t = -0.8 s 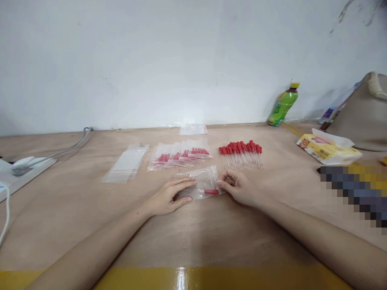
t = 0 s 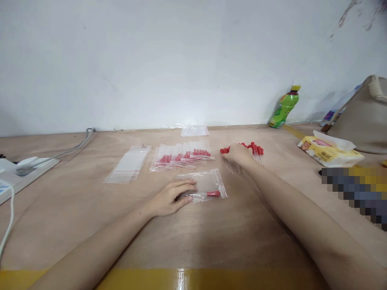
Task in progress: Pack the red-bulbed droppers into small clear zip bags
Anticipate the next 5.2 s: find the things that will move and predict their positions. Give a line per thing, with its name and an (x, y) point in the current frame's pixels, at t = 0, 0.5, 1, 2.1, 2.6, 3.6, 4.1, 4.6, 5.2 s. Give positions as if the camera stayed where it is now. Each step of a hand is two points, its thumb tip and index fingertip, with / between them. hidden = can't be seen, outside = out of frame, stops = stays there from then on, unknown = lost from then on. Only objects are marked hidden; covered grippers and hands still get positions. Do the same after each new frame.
red-bulbed dropper: (235, 155) (236, 167) (239, 171) (205, 189) stops
red-bulbed dropper: hidden hidden hidden hidden (226, 155) (223, 178) (206, 187) stops
left hand: (191, 198)/(199, 191) (191, 198)/(200, 193) (193, 200)/(200, 182) (193, 199)/(200, 181) (192, 199)/(200, 187) (193, 199)/(199, 180) (193, 199)/(198, 180) (193, 199)/(200, 180) (193, 200)/(201, 186)
right hand: (225, 155)/(229, 155) (234, 158)/(239, 150) (246, 161)/(247, 162) (218, 187)/(217, 187) (223, 154)/(224, 151) (229, 174)/(233, 171) (218, 186)/(220, 188) (216, 186)/(219, 191) (235, 154)/(238, 156)

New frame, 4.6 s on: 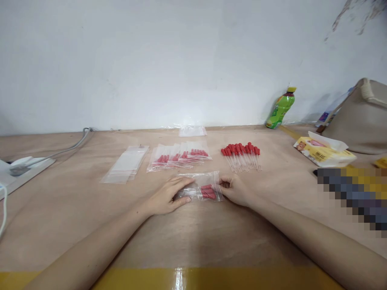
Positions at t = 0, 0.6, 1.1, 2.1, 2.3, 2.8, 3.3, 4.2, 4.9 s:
red-bulbed dropper: hidden (234, 156) (229, 151) (216, 178) (218, 179) (202, 183) (199, 184) stops
red-bulbed dropper: hidden hidden hidden hidden hidden hidden (231, 160) (232, 164) (211, 178)
right hand: (213, 186)/(216, 191) (232, 154)/(235, 156) (226, 151)/(229, 154) (222, 180)/(221, 177) (223, 181)/(222, 179) (215, 179)/(214, 182) (228, 157)/(232, 162) (228, 163)/(237, 156) (217, 177)/(211, 175)

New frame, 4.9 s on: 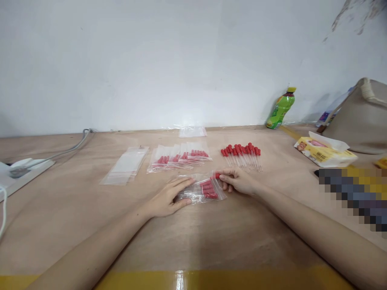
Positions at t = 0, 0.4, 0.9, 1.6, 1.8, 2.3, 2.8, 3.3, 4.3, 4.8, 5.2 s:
clear zip bag: (202, 188) (201, 187) (203, 186) (223, 143) (208, 148) (205, 150) stops
clear zip bag: hidden hidden hidden hidden hidden (128, 162) (130, 159) (207, 196) (204, 187) stops
red-bulbed dropper: (211, 179) (207, 176) (198, 180) hidden hidden hidden hidden hidden hidden hidden hidden
red-bulbed dropper: hidden hidden hidden hidden hidden hidden (270, 162) (247, 168) (219, 187) (212, 194) (206, 197)
left hand: (191, 201)/(197, 180) (190, 201)/(197, 181) (191, 200)/(198, 181) (183, 182)/(184, 169) (168, 170)/(166, 160) (135, 168)/(128, 169) (140, 166)/(133, 170) (196, 203)/(202, 194) (200, 202)/(205, 184) (195, 203)/(201, 185) (195, 203)/(202, 189)
right hand: (217, 178)/(212, 176) (215, 174)/(215, 173) (215, 171)/(214, 172) (233, 141)/(232, 139) (217, 148)/(216, 145) unknown

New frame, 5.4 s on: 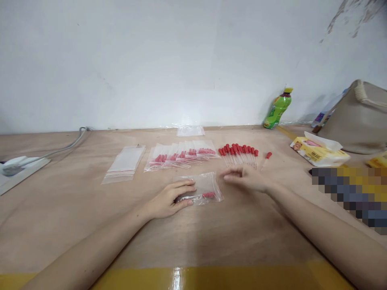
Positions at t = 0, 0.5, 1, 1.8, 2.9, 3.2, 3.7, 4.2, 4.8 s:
red-bulbed dropper: (266, 160) (267, 160) (231, 165) (203, 187) (199, 192) stops
red-bulbed dropper: hidden hidden hidden (257, 159) (263, 150) (235, 164) (227, 171) (214, 182) (198, 188)
left hand: (192, 202)/(199, 189) (192, 200)/(199, 189) (191, 199)/(197, 185) (193, 202)/(198, 181) (192, 202)/(198, 186) (192, 202)/(198, 186) (192, 202)/(198, 185) (193, 202)/(199, 181) (193, 202)/(199, 182)
right hand: (227, 176)/(223, 177) (263, 159)/(266, 158) (226, 166)/(238, 152) (215, 186)/(212, 183) (259, 151)/(264, 142) (232, 161)/(241, 150) (226, 169)/(232, 163) (219, 185)/(216, 182) (217, 179)/(214, 180)

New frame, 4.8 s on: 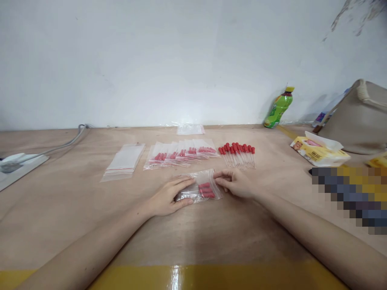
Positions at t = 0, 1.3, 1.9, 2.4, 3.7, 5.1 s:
red-bulbed dropper: hidden (233, 162) (224, 170) (209, 179) (198, 187) (198, 187)
red-bulbed dropper: hidden hidden (269, 161) (269, 161) (266, 170) (214, 181)
right hand: (216, 178)/(213, 179) (223, 173)/(235, 149) (225, 165)/(227, 163) (214, 179)/(216, 174) (270, 178)/(266, 178) (221, 182)/(216, 183)

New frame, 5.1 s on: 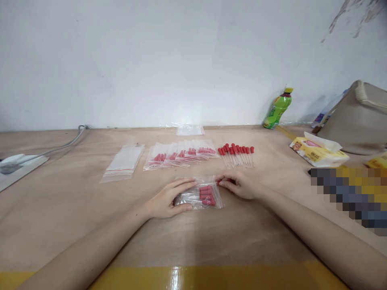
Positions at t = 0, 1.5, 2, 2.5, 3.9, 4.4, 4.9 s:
clear zip bag: (199, 193) (197, 194) (198, 194) (197, 194) (202, 181) (183, 178) (164, 151)
red-bulbed dropper: (213, 182) (207, 187) (205, 186) (201, 186) hidden hidden hidden
left hand: (191, 207)/(198, 183) (191, 205)/(198, 184) (191, 207)/(199, 184) (191, 207)/(199, 184) (189, 192)/(191, 174) (183, 178)/(177, 174) (164, 148)/(161, 141)
right hand: (221, 183)/(216, 183) (216, 187)/(218, 186) (217, 185)/(213, 185) (212, 182)/(204, 183) (213, 177)/(209, 176) (210, 192)/(212, 193) (216, 183)/(219, 185)

